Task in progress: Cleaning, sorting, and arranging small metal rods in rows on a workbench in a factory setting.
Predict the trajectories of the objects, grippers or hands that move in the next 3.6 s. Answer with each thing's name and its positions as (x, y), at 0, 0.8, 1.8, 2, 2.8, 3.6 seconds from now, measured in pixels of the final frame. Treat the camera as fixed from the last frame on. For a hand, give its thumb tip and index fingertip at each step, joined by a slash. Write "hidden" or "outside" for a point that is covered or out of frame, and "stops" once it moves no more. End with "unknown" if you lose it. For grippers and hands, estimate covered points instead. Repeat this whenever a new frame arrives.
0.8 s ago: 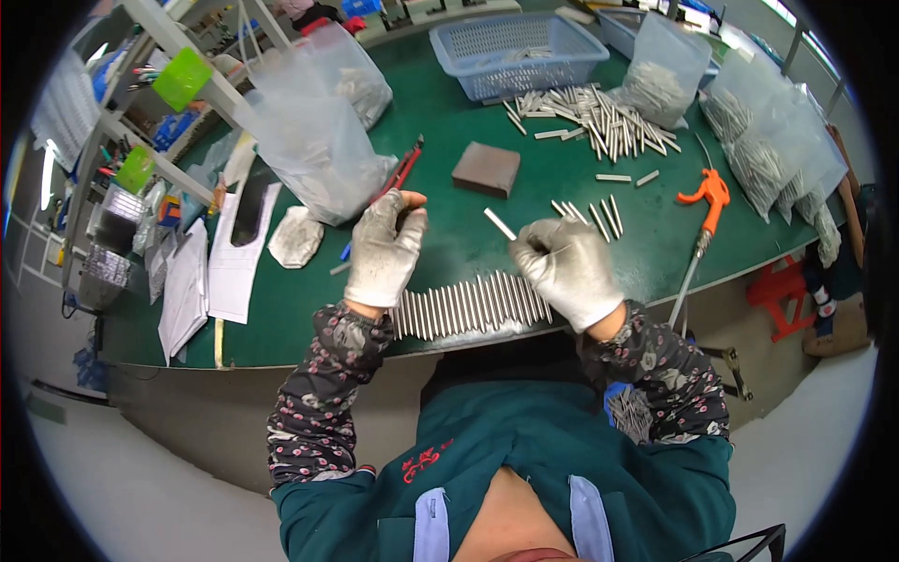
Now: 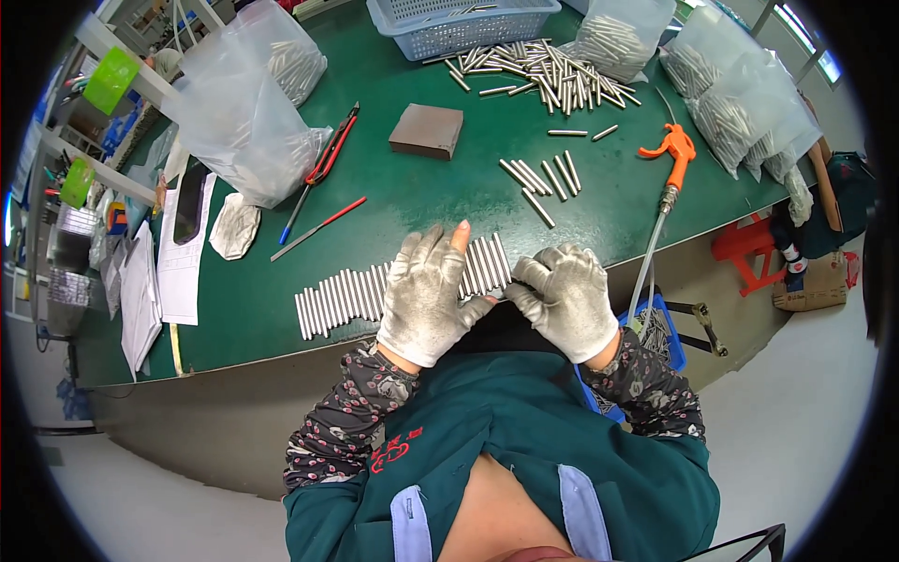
small bunch of metal rods: (544, 176) (544, 176) hidden hidden (589, 165) hidden
left hand: (487, 302)/(463, 224) (519, 291)/(514, 241) (510, 236)/(521, 216) (498, 233)/(507, 215) (557, 163)/(557, 160) (425, 45)/(399, 62)
right hand: (514, 292)/(527, 277) (540, 273)/(550, 266) (556, 245)/(558, 227) (558, 255)/(554, 231) (582, 164)/(591, 159) (554, 117)/(549, 112)

